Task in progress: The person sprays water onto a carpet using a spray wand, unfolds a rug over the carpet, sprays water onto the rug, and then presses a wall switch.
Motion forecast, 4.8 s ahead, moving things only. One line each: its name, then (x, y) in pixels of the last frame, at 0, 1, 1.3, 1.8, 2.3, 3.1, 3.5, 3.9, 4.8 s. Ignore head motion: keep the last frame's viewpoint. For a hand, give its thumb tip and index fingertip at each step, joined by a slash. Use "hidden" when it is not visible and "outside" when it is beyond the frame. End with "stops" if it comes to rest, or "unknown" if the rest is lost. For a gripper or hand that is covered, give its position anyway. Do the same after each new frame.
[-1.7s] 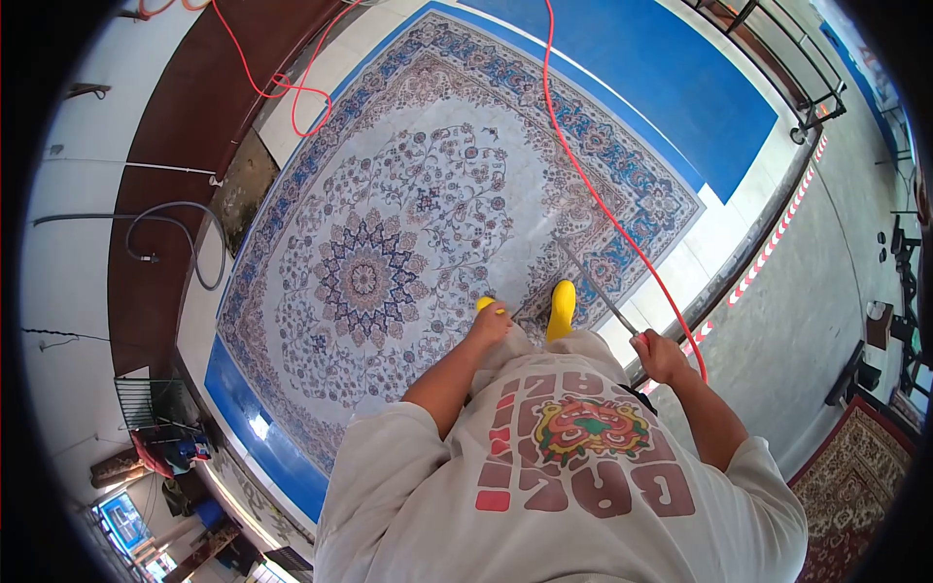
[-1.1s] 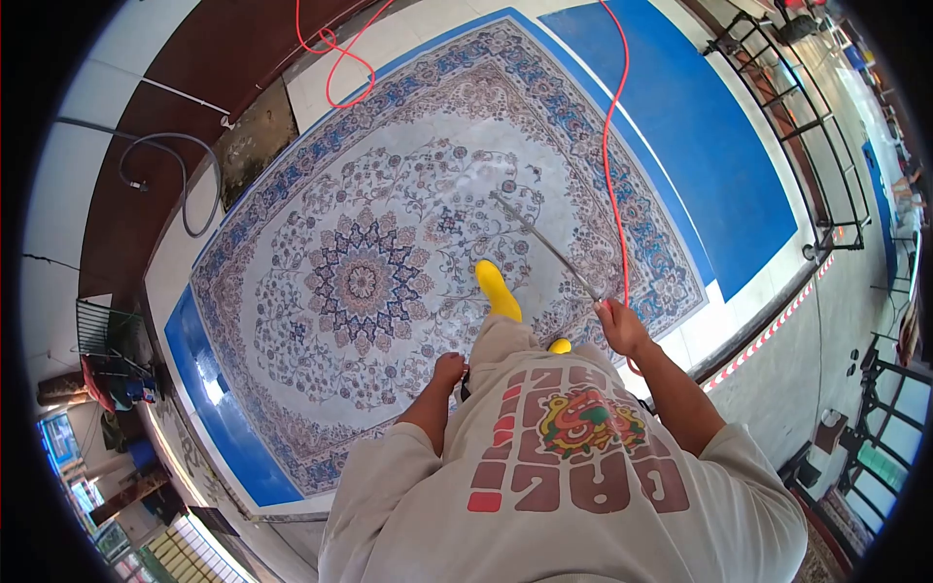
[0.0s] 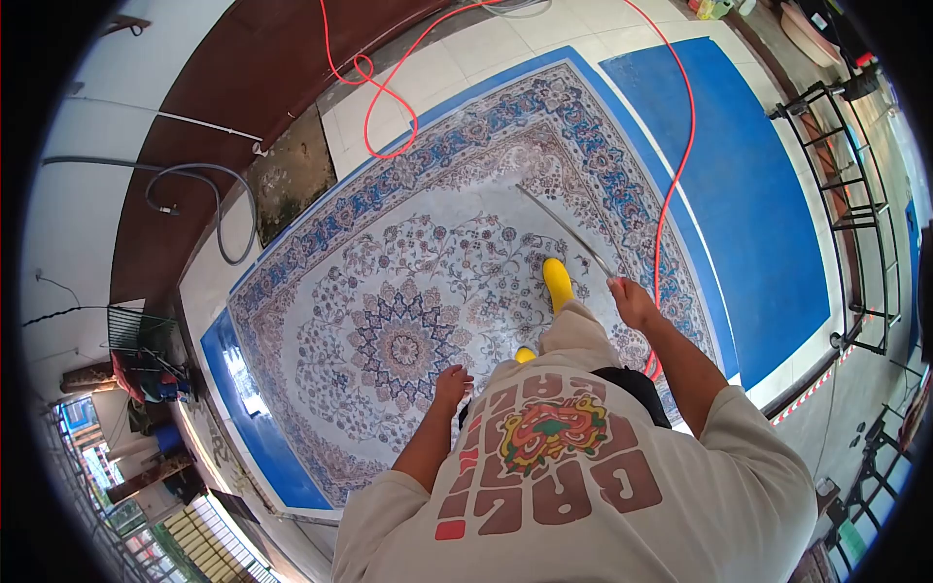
metal spray wand: (570, 230) (524, 213) (470, 216) (528, 264) (601, 260) (639, 173) (652, 232) (661, 163) (678, 410)
left hand: (464, 370)/(462, 366) (462, 330)/(460, 327) (428, 341)/(429, 336) (435, 389)/(439, 395) (457, 299)/(456, 295) (488, 278)/(485, 277) (526, 263)/(521, 259) (506, 284)/(500, 281) (524, 415)/(521, 408)
right hand: (612, 281)/(617, 292) (577, 251)/(589, 266) (525, 257)/(542, 269) (577, 334)/(588, 347) (643, 330)/(649, 343) (671, 230)/(676, 246) (697, 292)/(699, 311) (694, 211)/(697, 232) (697, 470)/(693, 480)

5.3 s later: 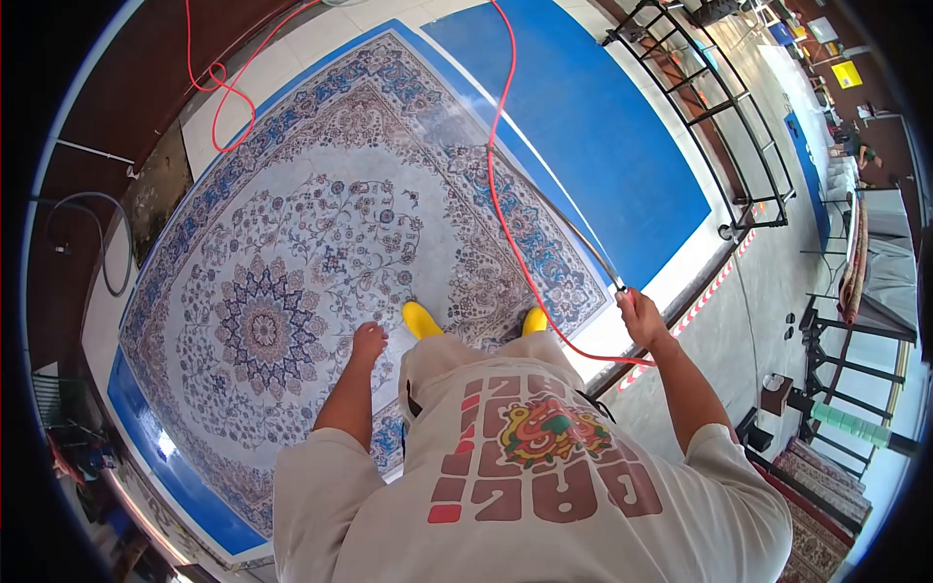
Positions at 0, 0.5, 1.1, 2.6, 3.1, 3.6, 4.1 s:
metal spray wand: (566, 222) (662, 363) (662, 359) (695, 363) (634, 429) (544, 489) (441, 532)
left hand: (380, 327)/(378, 324) (563, 364)/(559, 359) (531, 401)/(524, 396) (646, 394)/(637, 389) (587, 460)/(583, 456) (555, 518)/(552, 514) (510, 550)/(507, 546)
right hand: (621, 294)/(626, 310) (692, 402)/(694, 406) (693, 399)/(695, 401) (731, 364)/(732, 354) (680, 419)/(683, 401) (587, 477)/(599, 457) (471, 530)/(483, 511)

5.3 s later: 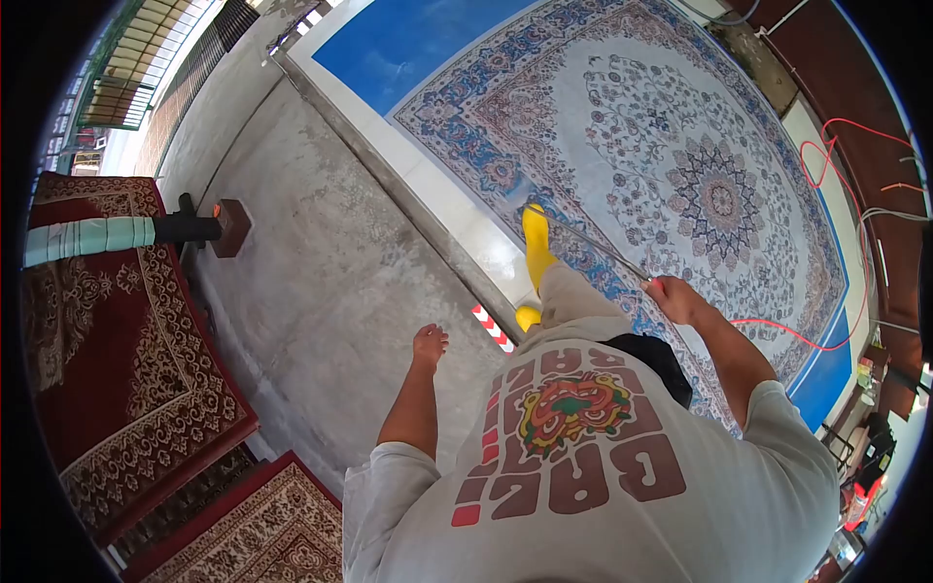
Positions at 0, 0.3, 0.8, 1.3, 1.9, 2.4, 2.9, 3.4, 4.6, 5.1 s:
metal spray wand: (598, 246) (550, 165) (471, 74) (378, 43) (424, 8) outside outside outside outside outside
left hand: (439, 328)/(437, 325) (420, 271)/(419, 272) (388, 137)/(390, 140) (314, 121)/(318, 121) (331, 82)/(336, 85) (352, 2)/(354, 7) (367, 4)/(370, 8) outside outside outside
right hand: (645, 286)/(658, 299) (587, 192)/(604, 211) (508, 85)/(533, 103) (387, 46)/(411, 60) (419, 19)/(428, 39) outside (373, 1)/(366, 16) (371, 3)/(361, 20) outside outside

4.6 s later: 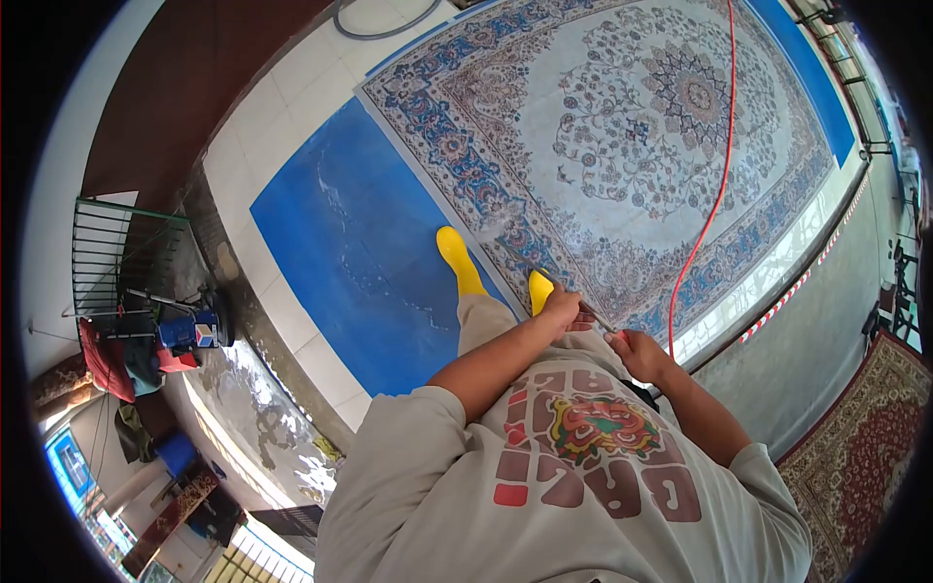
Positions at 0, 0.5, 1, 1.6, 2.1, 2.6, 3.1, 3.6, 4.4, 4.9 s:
metal spray wand: (589, 310) (428, 142) (391, 102) (545, 249) (605, 343) (643, 153) (692, 149) (770, 215) (807, 221) (820, 132)
left hand: (582, 289)/(579, 291) (455, 153)/(453, 157) (417, 118)/(405, 118) (559, 282)/(540, 254) (561, 300)/(552, 283) (465, 238)/(455, 234) (539, 168)/(531, 158) (643, 182)/(631, 174) (790, 215)/(787, 221) (796, 187)/(793, 191)
right hand: (611, 337)/(622, 353) (464, 180)/(490, 202) (422, 149)/(445, 168) (575, 364)/(577, 370) (616, 408)/(615, 410) (674, 235)/(675, 251) (732, 239)/(731, 252) (792, 282)/(788, 296) (836, 271)/(833, 285) (846, 178)/(846, 190)

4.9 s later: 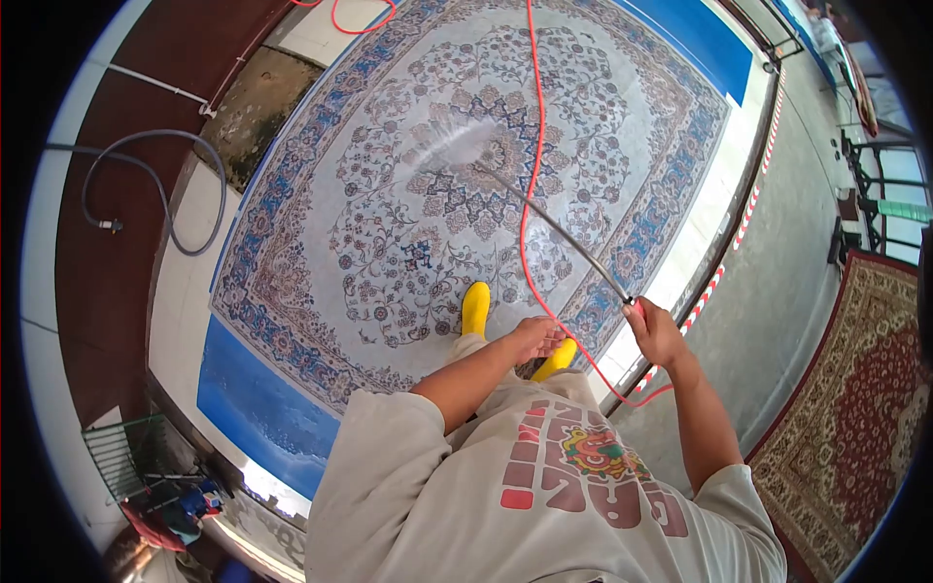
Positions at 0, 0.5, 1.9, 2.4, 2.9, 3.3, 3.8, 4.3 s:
metal spray wand: (566, 235) (658, 316) (674, 331) (766, 256) (793, 275) (754, 310) (731, 270) (762, 292)
red hose: (534, 178) (533, 224) (554, 306) (580, 297) (820, 201) stops
left hand: (556, 322)/(559, 324) (596, 334)/(597, 333) (628, 361)/(637, 359) (633, 329)/(624, 326) (795, 302)/(802, 282) (746, 304)/(748, 305) (726, 270)/(718, 267) (760, 296)/(750, 288)
right hand: (628, 311)/(637, 320) (714, 358)/(719, 359) (736, 355)/(739, 362) (804, 274)/(805, 284) (832, 290)/(832, 284) (795, 323)/(796, 324) (782, 299)/(776, 300) (797, 312)/(796, 315)

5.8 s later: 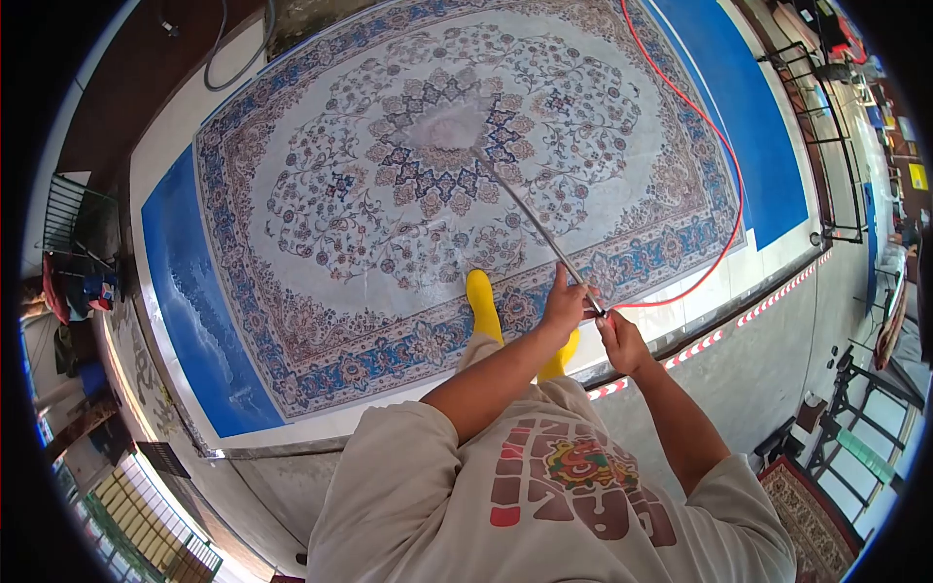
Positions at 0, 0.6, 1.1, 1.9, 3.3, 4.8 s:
metal spray wand: (547, 238) (660, 388) (664, 312) (599, 161) outside outside
left hand: (584, 286)/(564, 264) (668, 398)/(665, 399) (667, 324)/(667, 319) (619, 181)/(615, 180) (490, 33)/(493, 40) outside/(411, 2)
right hand: (600, 322)/(607, 329) (687, 437)/(686, 444) (690, 377)/(683, 383) (650, 221)/(652, 242) outside/(550, 3) outside/(447, 11)

